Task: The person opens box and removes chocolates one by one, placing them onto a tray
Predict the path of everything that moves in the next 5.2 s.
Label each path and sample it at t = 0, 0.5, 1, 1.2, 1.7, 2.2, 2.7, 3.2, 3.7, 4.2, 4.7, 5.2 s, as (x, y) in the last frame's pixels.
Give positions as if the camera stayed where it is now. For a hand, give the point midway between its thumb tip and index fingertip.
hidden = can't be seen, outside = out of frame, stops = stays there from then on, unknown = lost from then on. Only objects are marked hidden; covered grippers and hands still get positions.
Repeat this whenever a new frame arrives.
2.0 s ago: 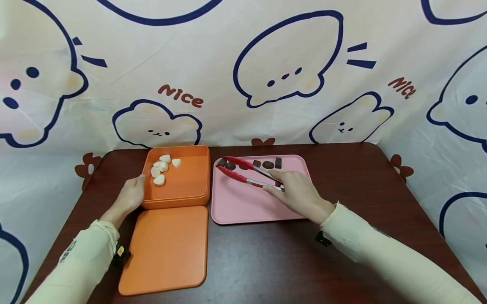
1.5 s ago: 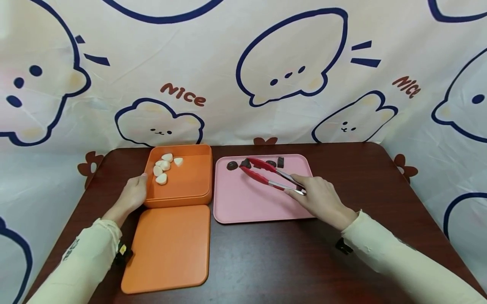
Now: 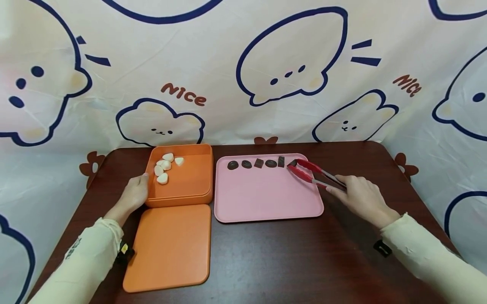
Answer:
red-tipped metal tongs: (319, 176) (319, 174) (318, 175) (317, 173) (315, 173) (317, 170) (310, 167) (296, 166) (285, 166) (269, 167) (252, 167) (231, 170)
right hand: (325, 186) (327, 181) (326, 184) (323, 182) (323, 183) (324, 177) (314, 174) (303, 173) (292, 174) (277, 174) (260, 174) (240, 177)

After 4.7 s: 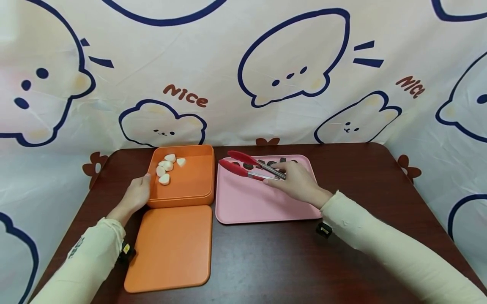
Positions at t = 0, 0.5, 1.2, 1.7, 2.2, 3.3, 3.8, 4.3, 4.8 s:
red-tipped metal tongs: (253, 168) (232, 171) (204, 178) (191, 184) (187, 183) (194, 182) (200, 181) (218, 183) (237, 185)
white heart chocolate: (164, 179) (164, 179) (164, 179) (164, 179) (164, 179) (166, 176) (171, 173) (187, 172) (204, 172)
right hand: (261, 175) (241, 178) (212, 184) (198, 187) (195, 188) (201, 187) (209, 187) (227, 193) (245, 196)

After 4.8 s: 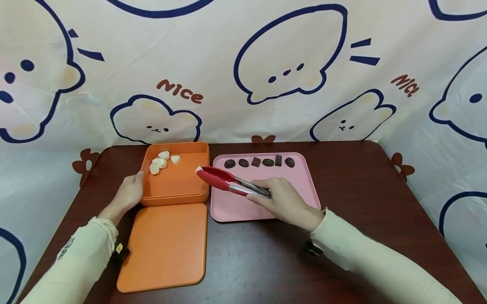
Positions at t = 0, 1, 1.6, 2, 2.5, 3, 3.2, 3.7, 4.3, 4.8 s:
red-tipped metal tongs: (233, 183) (258, 202) (263, 199) (261, 196) (255, 187) (241, 183) (234, 181) (219, 176) (203, 170) (197, 168)
white heart chocolate: (199, 170) (224, 196) (228, 195) stops
right hand: (241, 195) (266, 210) (269, 209) (268, 204) (262, 196) (249, 194) (243, 193) (226, 185) (212, 180) (204, 173)

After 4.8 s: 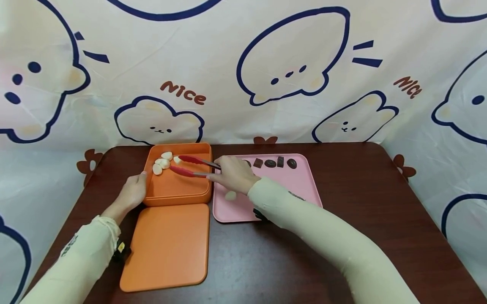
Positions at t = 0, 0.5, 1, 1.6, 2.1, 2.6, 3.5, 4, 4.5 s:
red-tipped metal tongs: (199, 169) (198, 165) (197, 168) (198, 171) (202, 171) (207, 171) (221, 177) (232, 179) (241, 181)
white heart chocolate: (177, 160) (177, 160) (175, 161) (173, 163) (176, 162) (180, 162) (191, 167) (201, 168) (209, 168)
right hand: (206, 174) (203, 172) (200, 173) (204, 177) (209, 179) (214, 178) (230, 188) (241, 191) (249, 189)

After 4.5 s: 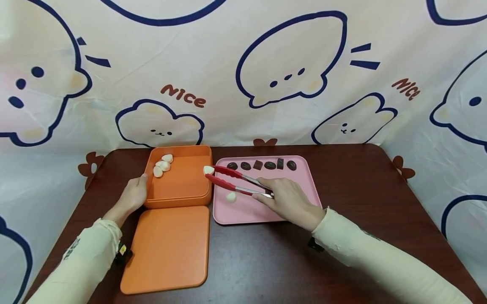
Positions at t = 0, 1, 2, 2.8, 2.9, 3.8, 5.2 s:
red-tipped metal tongs: (240, 182) (268, 195) (277, 204) (267, 194) (263, 193) (233, 183) (194, 169)
white heart chocolate: (208, 170) (236, 181) (245, 193) stops
right hand: (249, 191) (275, 203) (284, 211) (275, 204) (272, 203) (244, 194) (201, 178)

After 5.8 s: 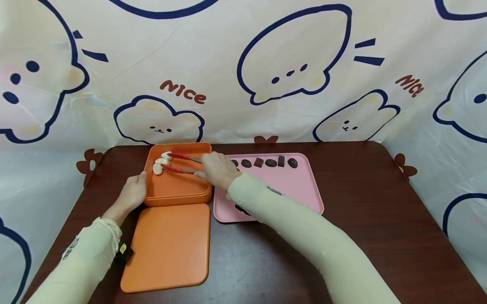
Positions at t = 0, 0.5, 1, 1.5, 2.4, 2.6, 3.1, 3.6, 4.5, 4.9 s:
red-tipped metal tongs: (190, 165) (190, 167) (193, 166) (195, 168) (206, 174) (215, 176) (228, 177) (245, 177) (275, 188) (286, 193)
white heart chocolate: (164, 161) (165, 161) (167, 159) (167, 159) (174, 166) (182, 166) (194, 166) (209, 165) (241, 175) (252, 183)
right hand: (194, 172) (193, 172) (198, 173) (201, 171) (215, 179) (223, 181) (237, 186) (253, 187) (282, 198) (293, 203)

